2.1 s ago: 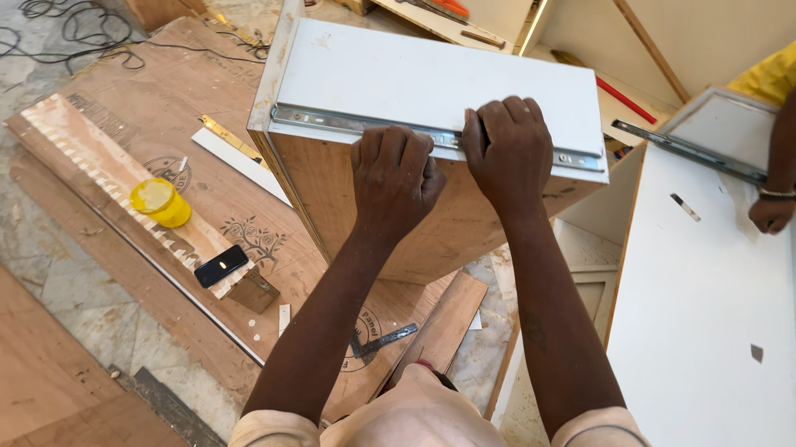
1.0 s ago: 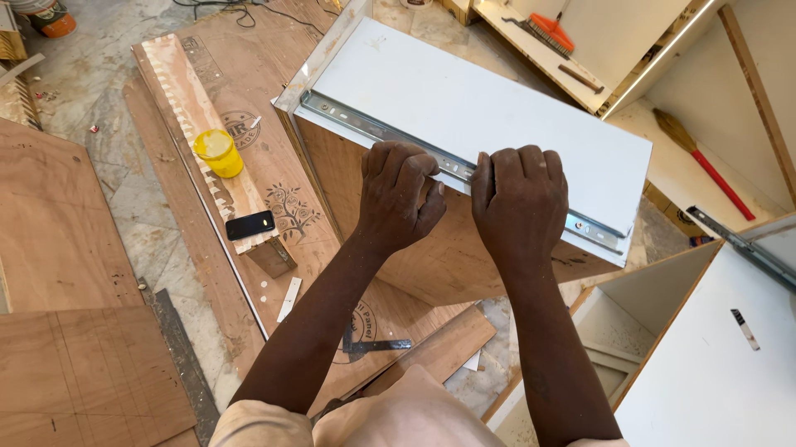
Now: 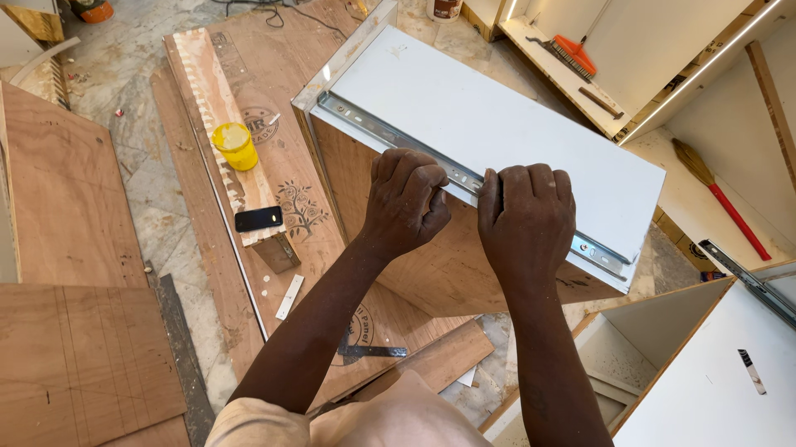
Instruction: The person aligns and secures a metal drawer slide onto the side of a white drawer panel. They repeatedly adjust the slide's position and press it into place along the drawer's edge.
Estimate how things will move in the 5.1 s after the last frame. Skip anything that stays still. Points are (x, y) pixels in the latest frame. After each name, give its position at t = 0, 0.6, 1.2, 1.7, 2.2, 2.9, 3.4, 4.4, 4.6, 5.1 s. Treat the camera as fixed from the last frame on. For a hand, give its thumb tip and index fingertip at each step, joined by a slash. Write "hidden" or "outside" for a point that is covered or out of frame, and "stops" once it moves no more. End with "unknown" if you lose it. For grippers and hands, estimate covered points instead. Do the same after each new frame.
right hand: (492, 174)/(505, 185) (490, 174)/(504, 184) (488, 174)/(502, 184) (488, 175)/(502, 184) (487, 175)/(501, 185) (489, 172)/(503, 182) (489, 171)/(503, 182) (470, 184)/(479, 175) (461, 196)/(465, 179) (490, 176)/(496, 182)

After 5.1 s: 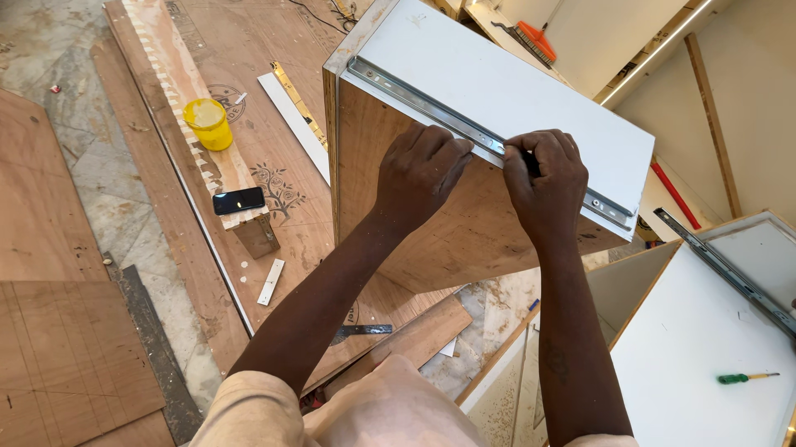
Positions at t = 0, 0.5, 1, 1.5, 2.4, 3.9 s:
white drawer with plywood bottom: (475, 140) (460, 142) (461, 173) (472, 162) (440, 140) (458, 121)
metal drawer slide: (489, 142) (479, 139) (481, 150) (506, 162) (484, 161) (463, 149)
left hand: (468, 154)/(464, 147) (486, 152)/(474, 151) (401, 151)/(396, 144) unknown
right hand: (507, 149)/(513, 155) (499, 150)/(508, 150) (508, 161)/(506, 159) (458, 151)/(466, 124) (443, 164)/(471, 140) (416, 159)/(435, 153)

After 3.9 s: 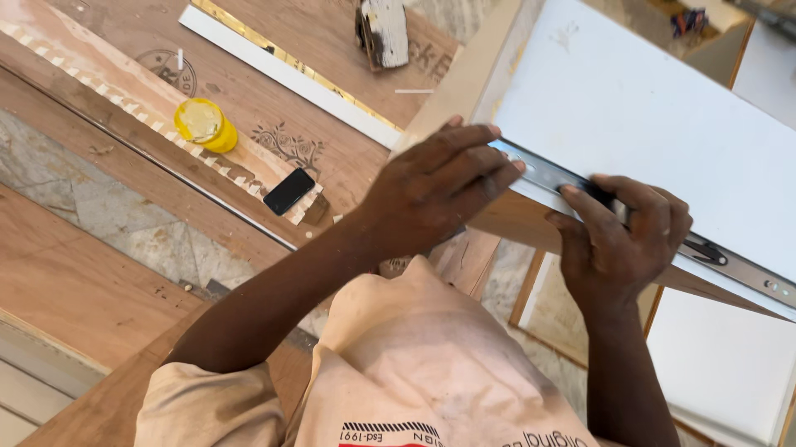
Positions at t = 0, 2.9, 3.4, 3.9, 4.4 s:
white drawer with plywood bottom: (622, 168) (587, 158) (581, 140) (588, 141) (593, 151)
metal drawer slide: (647, 223) (644, 156) (607, 150) (598, 164) (614, 155)
right hand: (549, 206)/(572, 192) (562, 147)/(588, 124) (569, 158)/(611, 124) (562, 193)/(596, 150) (610, 193)/(661, 157)

